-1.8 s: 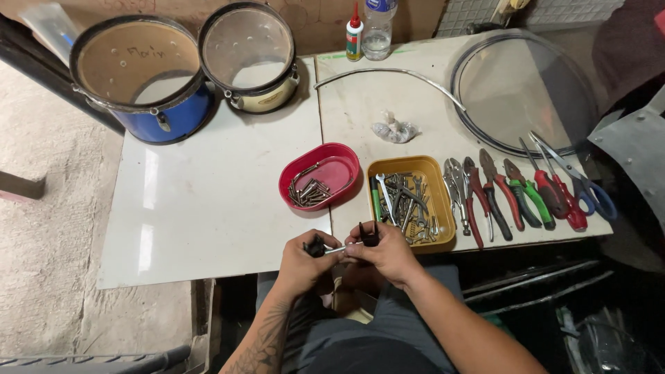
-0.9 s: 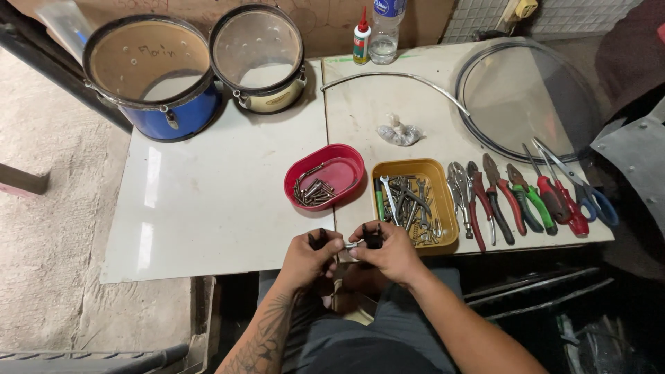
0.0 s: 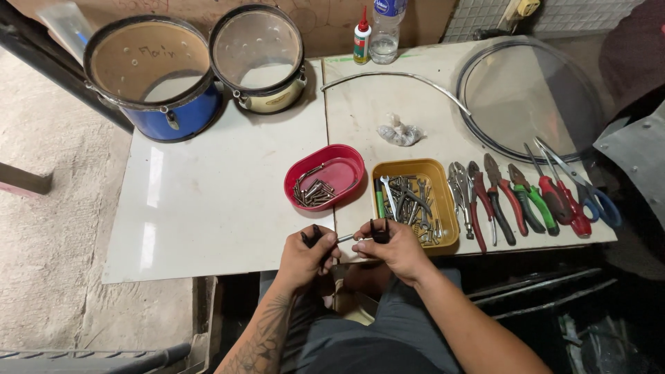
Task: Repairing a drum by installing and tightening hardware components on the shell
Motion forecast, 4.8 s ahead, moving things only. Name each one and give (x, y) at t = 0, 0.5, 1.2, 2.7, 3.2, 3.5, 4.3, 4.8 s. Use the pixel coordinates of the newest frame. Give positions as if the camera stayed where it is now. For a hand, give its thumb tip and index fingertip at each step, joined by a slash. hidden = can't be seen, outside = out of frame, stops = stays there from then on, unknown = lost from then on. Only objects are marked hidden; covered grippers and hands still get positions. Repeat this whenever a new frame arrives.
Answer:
black metal U-bracket: (379, 234) (373, 241) (369, 253) (364, 248) (357, 243) (341, 240) (353, 245) (354, 246)
black metal U-bracket: (313, 238) (320, 246) (325, 251) (333, 233) (328, 235) (314, 234) (326, 241) (327, 243)
silver hex bolt: (346, 238) (355, 236) (357, 249) (360, 235) (352, 228) (342, 223) (353, 229) (355, 232)
left hand: (335, 236)/(336, 239) (343, 245)/(347, 236) (352, 262)/(350, 246) (358, 238)/(349, 232) (353, 235)/(340, 228) (338, 229)/(327, 219) (350, 233)/(337, 226) (351, 234)/(338, 227)
right hand: (357, 245)/(362, 231) (362, 254)/(355, 244) (360, 269)/(352, 261) (349, 266)/(349, 258) (349, 264)/(352, 248) (372, 248)/(369, 237) (369, 242)/(372, 224) (370, 242)/(370, 228)

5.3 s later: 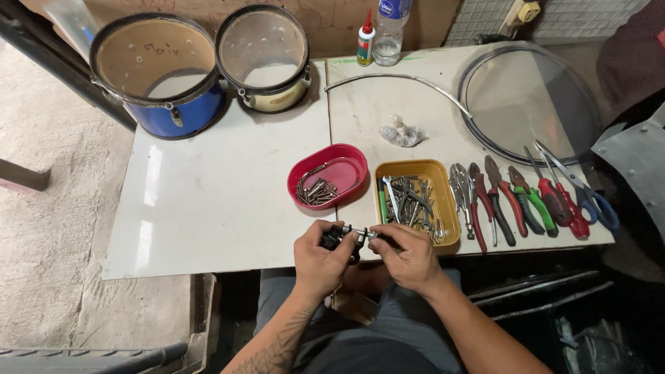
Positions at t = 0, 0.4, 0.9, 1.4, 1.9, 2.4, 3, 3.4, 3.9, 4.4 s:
black metal U-bracket: (356, 246) (363, 247) (368, 248) (354, 243) (354, 246) (354, 246) (353, 242) (353, 232) (345, 244) hidden
black metal U-bracket: (330, 240) (336, 247) (342, 252) (326, 240) (326, 242) (326, 241) (339, 233) (334, 228) (311, 188) hidden
silver hex bolt: (359, 232) (363, 236) (369, 239) (355, 229) (354, 232) (355, 230) (355, 234) (355, 222) (343, 238) (349, 229)
small silver nut: (372, 235) (377, 239) (381, 241) (370, 231) (367, 234) (366, 232) (361, 236) (364, 223) hidden hidden
left hand: (353, 233)/(342, 227) (359, 238)/(348, 231) (367, 246)/(352, 238) (349, 232)/(337, 227) (350, 233)/(338, 228) (350, 232)/(338, 228) (351, 234)/(339, 230) (352, 225)/(340, 220) (320, 201)/(311, 186) (319, 185)/(319, 180)
right hand: (372, 237)/(369, 228) (384, 232)/(381, 254) (385, 213)/(381, 238) (392, 229)/(372, 239) (397, 226)/(369, 234) (396, 220)/(368, 231) (369, 230)/(369, 232) (367, 232)/(370, 214) (350, 254)/(343, 229) (353, 251)/(354, 218)

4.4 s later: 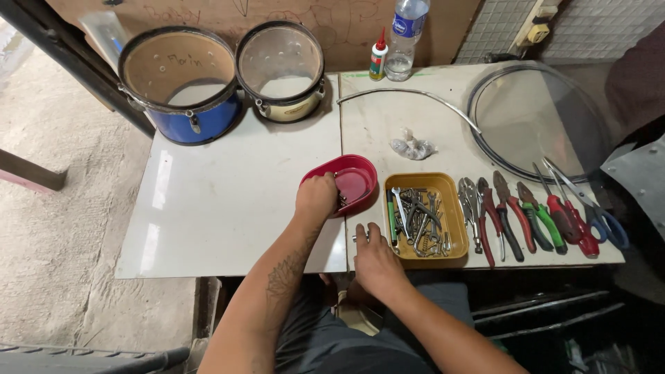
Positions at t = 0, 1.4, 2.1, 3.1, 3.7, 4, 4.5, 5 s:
black metal U-bracket: hidden (352, 241) (352, 250) (352, 255) (350, 257) (325, 258) (282, 273) (264, 278)
silver hex bolt: hidden (395, 232) (387, 251) (386, 251) (374, 251) (354, 247) (304, 259) (288, 262)
small silver nut: hidden hidden (379, 250) (379, 250) (358, 248) (348, 247) hidden hidden
left hand: (329, 194)/(329, 189) (354, 232)/(368, 235) (375, 255)/(373, 242) (374, 254)/(376, 245) (365, 256)/(367, 246) (341, 256)/(342, 245) (295, 268)/(295, 257) (275, 274)/(276, 264)
right hand: (360, 260)/(362, 227) (401, 231)/(392, 214) (381, 258)/(381, 238) (406, 227)/(385, 237) (377, 253)/(374, 237) (356, 256)/(356, 239) (312, 255)/(308, 251) (298, 256)/(298, 261)

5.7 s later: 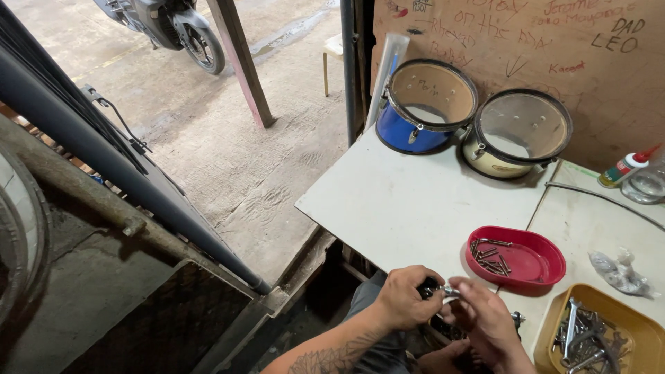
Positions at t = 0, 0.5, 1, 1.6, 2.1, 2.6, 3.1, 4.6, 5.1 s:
black metal U-bracket: (428, 288) (437, 302) (446, 303) (496, 320) (528, 337) (545, 356) (545, 360) (523, 343) (520, 345)
silver hex bolt: (450, 291) (448, 299) (464, 306) (526, 333) (571, 362) (572, 373) outside (561, 373) outside
left hand: (440, 292)/(442, 283) (448, 303)/(447, 294) (460, 308)/(462, 297) (516, 331)/(518, 322) (549, 352)/(550, 346) outside/(579, 362) outside/(572, 373) (555, 355)/(544, 358) (541, 359)/(546, 353)
right hand: (461, 285)/(448, 283) (455, 292)/(445, 305) (471, 298)/(464, 315) (523, 339)/(524, 326) (561, 364)/(570, 351) outside/(566, 368) outside outside/(563, 366) outside/(543, 365)

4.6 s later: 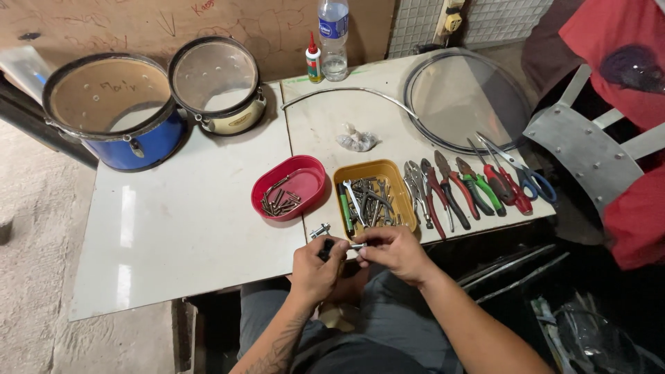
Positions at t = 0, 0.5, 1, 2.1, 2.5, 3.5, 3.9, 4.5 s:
black metal U-bracket: (325, 250) (324, 253) (320, 252) (319, 255) (320, 254) (334, 263) (339, 261) (339, 261)
silver hex bolt: (356, 246) (352, 255) (349, 256) (350, 259) (353, 241) (358, 248) (361, 254) (354, 245)
left hand: (344, 240)/(343, 246) (340, 250)/(342, 242) (340, 249)/(341, 247) (343, 260)/(337, 248) (341, 250)/(337, 248) (359, 267)/(348, 256) (352, 269)/(351, 246) (359, 261)/(350, 255)
right hand: (359, 252)/(356, 240) (354, 258)/(350, 249) (352, 262)/(349, 251) (352, 264)/(348, 253) (360, 238)/(359, 225) (362, 238)/(366, 224) (361, 239)/(364, 224) (348, 250)/(346, 249)

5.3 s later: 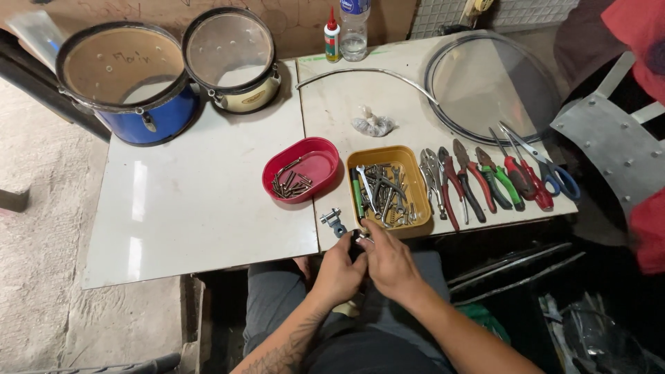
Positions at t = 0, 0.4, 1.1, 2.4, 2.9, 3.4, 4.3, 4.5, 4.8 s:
black metal U-bracket: (355, 246) (357, 251) (345, 260) (351, 251) (351, 252) (352, 252) (346, 250) stops
silver hex bolt: (362, 236) (361, 239) (352, 241) (355, 238) (355, 240) (355, 240) (352, 243) stops
small silver nut: hidden hidden (397, 230) (363, 240) (361, 241) (361, 241) (357, 244) stops
left hand: (368, 259)/(360, 237) (367, 262)/(363, 235) (347, 237)/(365, 235) (344, 227)/(347, 227) (345, 229)/(349, 230) (346, 229)/(349, 231) (340, 229)/(347, 234) (338, 231)/(345, 238) (336, 231)/(343, 237)
right hand: (364, 242)/(364, 219) (361, 244)/(355, 223) (400, 238)/(383, 228) (366, 246)/(365, 232) (361, 250)/(365, 235) (359, 246)/(359, 237) (377, 258)/(364, 237) (378, 259)/(361, 232) (371, 268)/(355, 243)

